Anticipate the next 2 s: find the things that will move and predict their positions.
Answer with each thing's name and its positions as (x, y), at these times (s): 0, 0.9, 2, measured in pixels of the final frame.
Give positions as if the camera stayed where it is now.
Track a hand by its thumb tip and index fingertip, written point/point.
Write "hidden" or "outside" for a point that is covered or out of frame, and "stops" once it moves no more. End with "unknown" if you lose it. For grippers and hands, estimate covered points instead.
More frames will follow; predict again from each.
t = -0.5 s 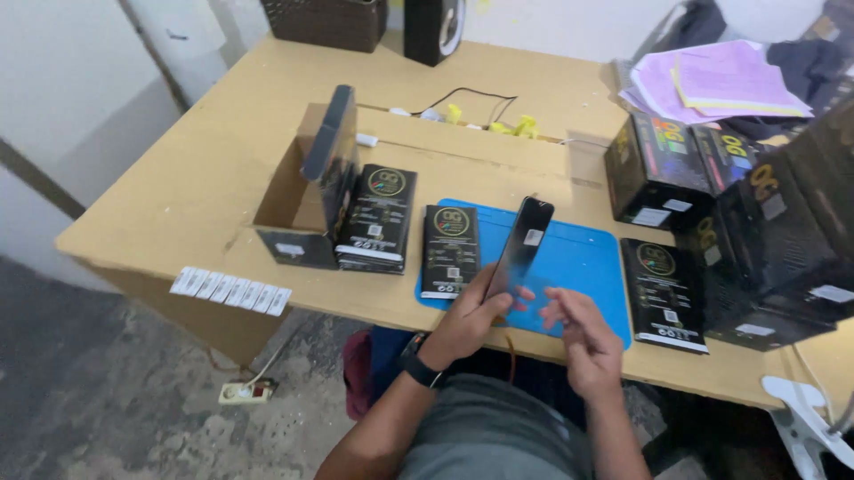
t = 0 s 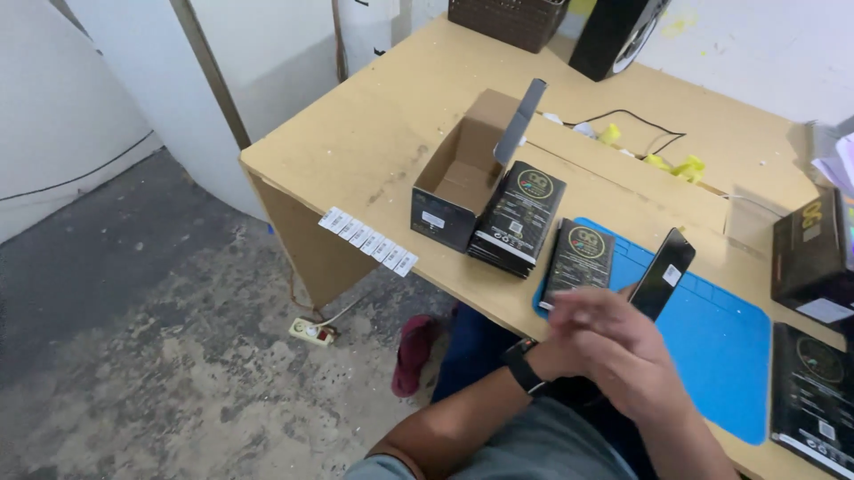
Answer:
dark glass screen protector: (659, 277) (673, 296) (684, 307)
small white barcode sticker: (406, 264) (406, 264) (671, 311)
left hand: (641, 345)/(654, 286) (628, 355)/(669, 287) (626, 358)/(683, 311)
right hand: (574, 330)/(555, 298) (430, 284)/(414, 256) (687, 307)/(709, 301)

